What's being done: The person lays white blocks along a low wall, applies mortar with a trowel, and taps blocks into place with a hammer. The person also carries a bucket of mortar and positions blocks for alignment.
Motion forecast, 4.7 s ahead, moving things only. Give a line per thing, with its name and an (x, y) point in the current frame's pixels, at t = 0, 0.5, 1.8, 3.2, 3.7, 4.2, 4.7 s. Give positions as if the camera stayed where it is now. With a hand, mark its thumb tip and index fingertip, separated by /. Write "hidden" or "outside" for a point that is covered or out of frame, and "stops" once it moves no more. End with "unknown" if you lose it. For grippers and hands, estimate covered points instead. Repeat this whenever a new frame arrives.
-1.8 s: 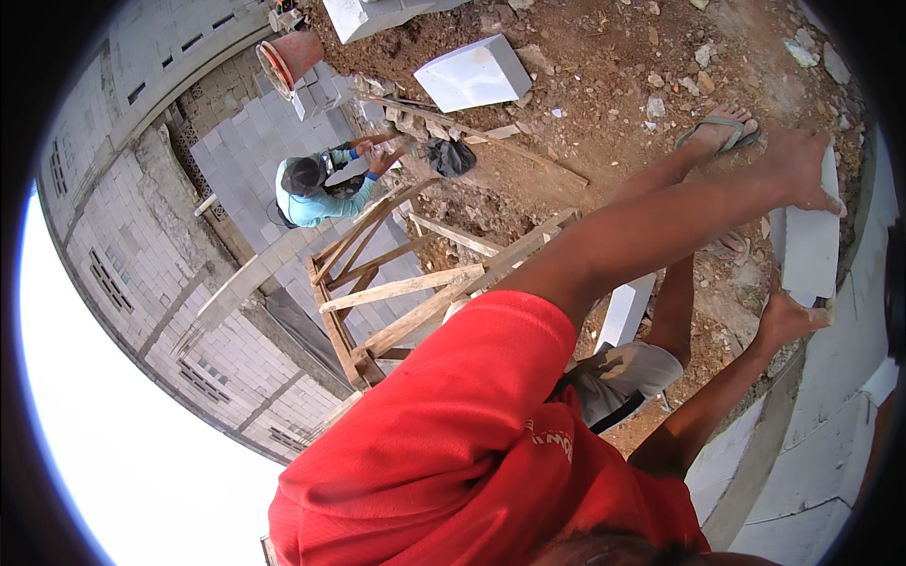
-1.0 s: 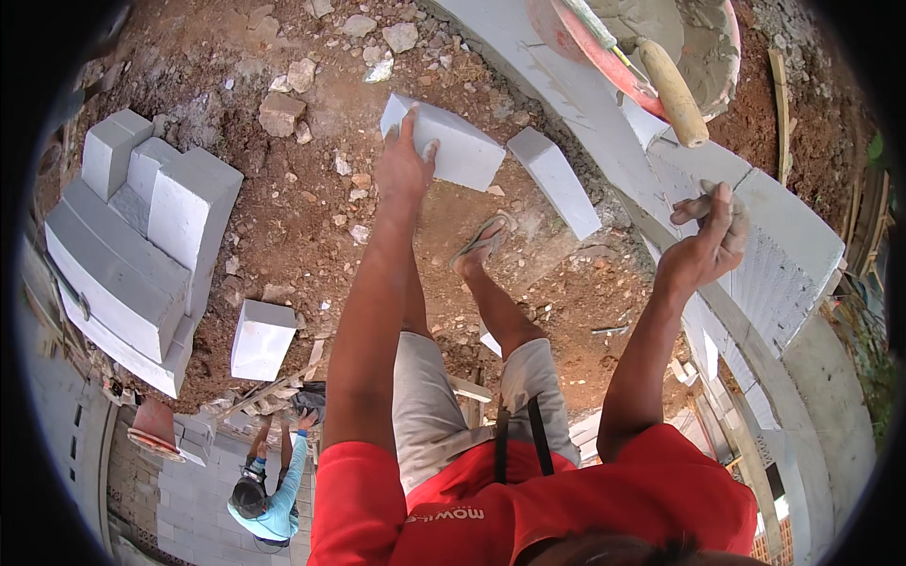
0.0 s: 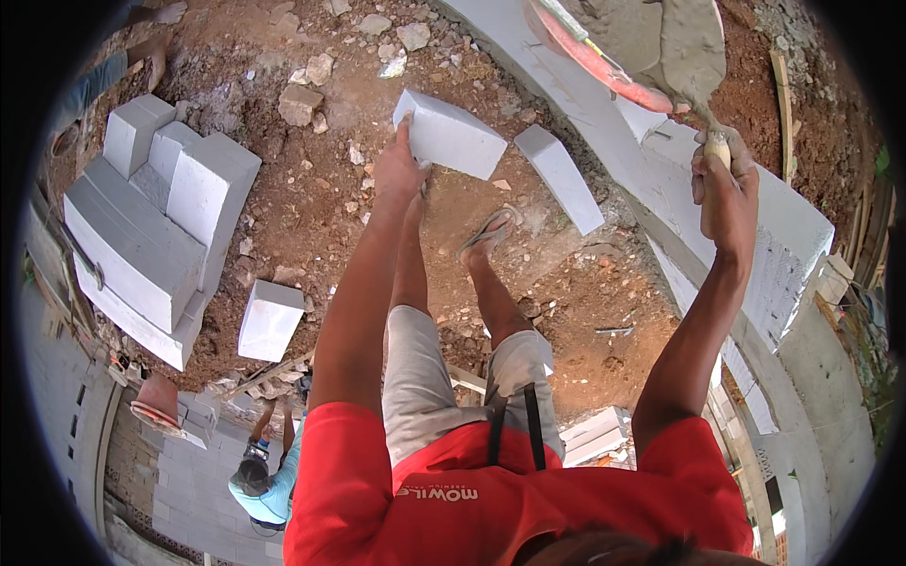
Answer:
white concrete block: (450, 136) (442, 137) (447, 138) (426, 251) (664, 547) hidden (838, 330)
wooden-handled trowel: (699, 88) (519, 167) (694, 156) (661, 56) stops
left hand: (428, 164)/(407, 117) (422, 160)/(404, 123) (418, 175)/(400, 152) (356, 267)/(375, 170) unknown
right hand: (703, 159)/(697, 139) (540, 230)/(541, 201) (674, 237)/(681, 213) (494, 340)/(455, 254) (691, 556)/outside unknown

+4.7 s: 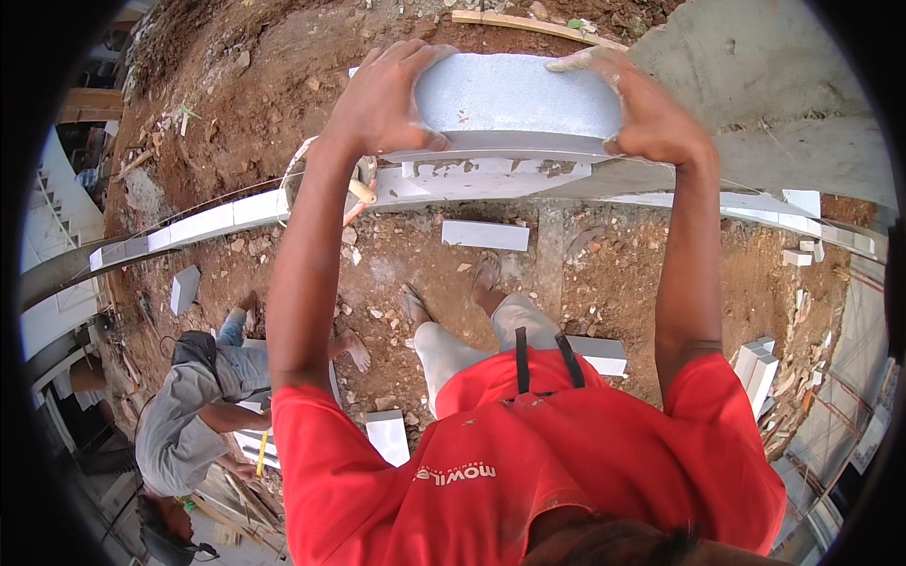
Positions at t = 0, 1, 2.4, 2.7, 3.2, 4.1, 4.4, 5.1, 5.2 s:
white concrete block: (512, 103) (507, 116) (541, 133) stops
metal-handled hatchet hammer: (676, 285) (676, 285) (676, 285) (676, 285) (676, 285) (678, 277) (706, 281) (693, 297) (680, 293)
left hand: (432, 139)/(442, 44) (472, 134)/(475, 64) (766, 161)/(749, 127) (820, 242)/(823, 227) (804, 183)/(794, 153) (818, 165)/(811, 133) (821, 182)/(815, 148) (742, 279)/(741, 263) (696, 270)/(695, 252)
right hand: (613, 139)/(562, 66) (626, 130)/(584, 71) (641, 352)/(631, 348) (652, 351)/(643, 350) (650, 318)/(642, 320) (654, 286)/(655, 287) (685, 291)/(688, 290) (682, 307)/(680, 310) (669, 306)/(667, 310)

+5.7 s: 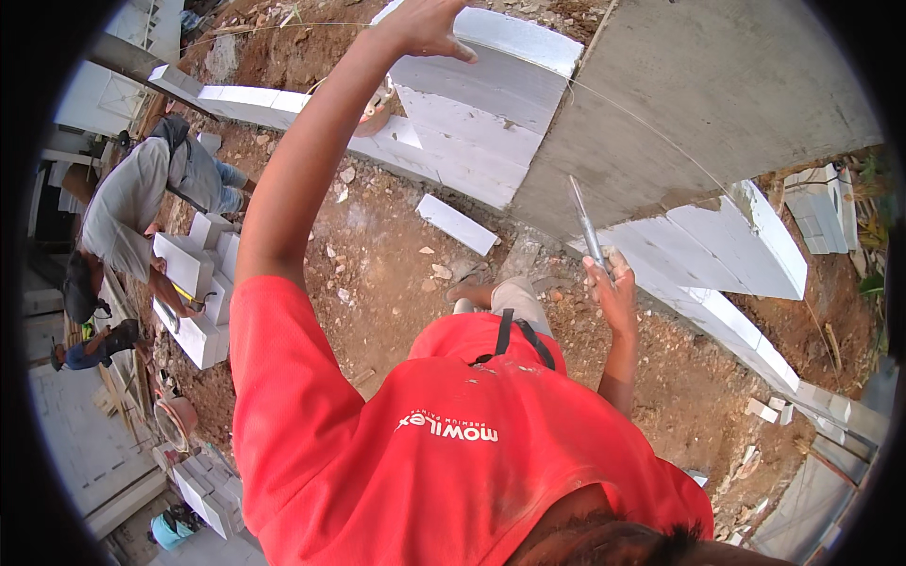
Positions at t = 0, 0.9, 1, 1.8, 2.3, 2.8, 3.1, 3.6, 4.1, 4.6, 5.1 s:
white concrete block: (481, 54) (489, 62) (491, 61) (490, 71) (493, 71) (494, 74) (489, 70) (489, 66) (488, 66) (494, 68) (504, 72)
metal-handled hatchet hammer: (587, 231) (600, 65) (573, 75) (632, 28) (632, 52) (578, 76) (636, 61) (565, 76) (597, 45) (585, 65) (574, 77)
left hand: (474, 61)/outside (496, 83)/(533, 26) (502, 86)/(539, 29) (511, 84)/(538, 29) (516, 84)/(545, 29) (509, 91)/(539, 35) (510, 87)/(540, 31) (514, 78)/(543, 23) (507, 77)/(538, 26) (511, 86)/(541, 30) (523, 89)/(551, 32)
right hand: (589, 262)/(590, 262) (584, 116)/(596, 126) (571, 118)/(586, 136) (571, 42)/(581, 86) (577, 77)/(578, 113) (561, 112)/(563, 151) (577, 89)/(568, 126) (558, 112)/(560, 146) (546, 61)/(552, 100) (546, 100)/(550, 131) (547, 129)/(552, 156)

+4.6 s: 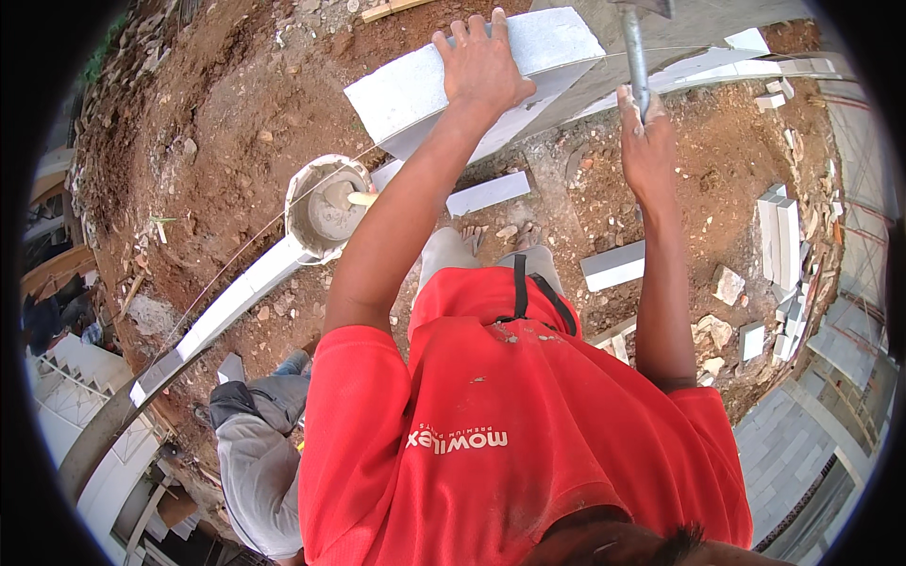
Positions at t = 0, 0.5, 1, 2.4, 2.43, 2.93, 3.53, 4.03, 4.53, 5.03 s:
metal-handled hatchet hammer: (636, 54) (611, 57) (694, 64) (594, 60) (596, 59) (593, 42) (596, 42) (579, 56) (592, 68) (577, 62)
left hand: (523, 84)/(497, 13) (531, 77)/(498, 7) (555, 60)/(520, 14) (509, 101)/(494, 29) (506, 101)/(492, 28) (496, 100)/(488, 27) (523, 97)/(504, 17) stops
right hand: (618, 97)/(623, 113) (619, 112)/(624, 124) (657, 127)/(661, 116) (626, 118)/(632, 107) (624, 117)/(629, 106) (617, 112)/(617, 102) (614, 106)/(616, 105) (596, 110)/(599, 106) (615, 129)/(623, 120) (602, 120)/(607, 111)

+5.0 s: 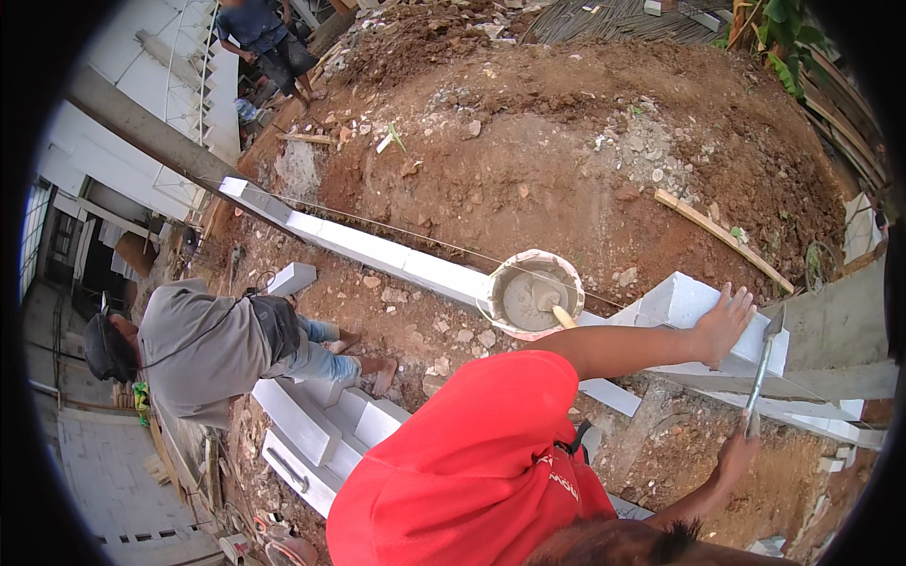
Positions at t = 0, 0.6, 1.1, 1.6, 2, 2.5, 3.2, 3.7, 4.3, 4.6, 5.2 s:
right hand: (746, 411)/(750, 407) (741, 413)/(738, 409) stops

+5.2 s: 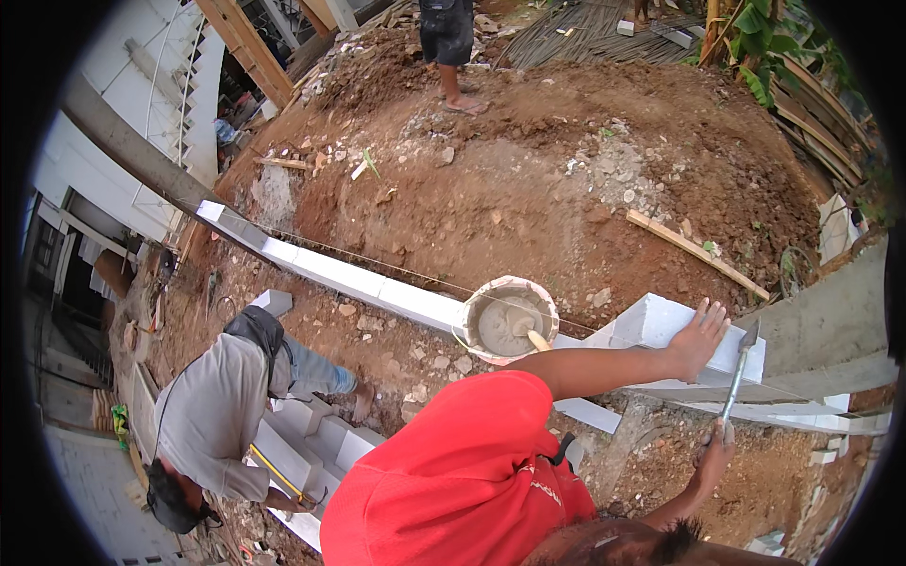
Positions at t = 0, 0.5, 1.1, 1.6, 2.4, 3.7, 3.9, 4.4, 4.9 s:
metal-handled hatchet hammer: (738, 375) (737, 374) (734, 372) (735, 373) (762, 372) (750, 379) (752, 386) (754, 407) (755, 419)
right hand: (720, 421)/(716, 421) (721, 421)/(718, 421) (718, 420)/(714, 420) (720, 421)/(718, 418) (736, 425)/(735, 421) (726, 428)/(720, 426) (724, 435)/(720, 433) (722, 454)/(718, 450) (723, 471)/(720, 466)

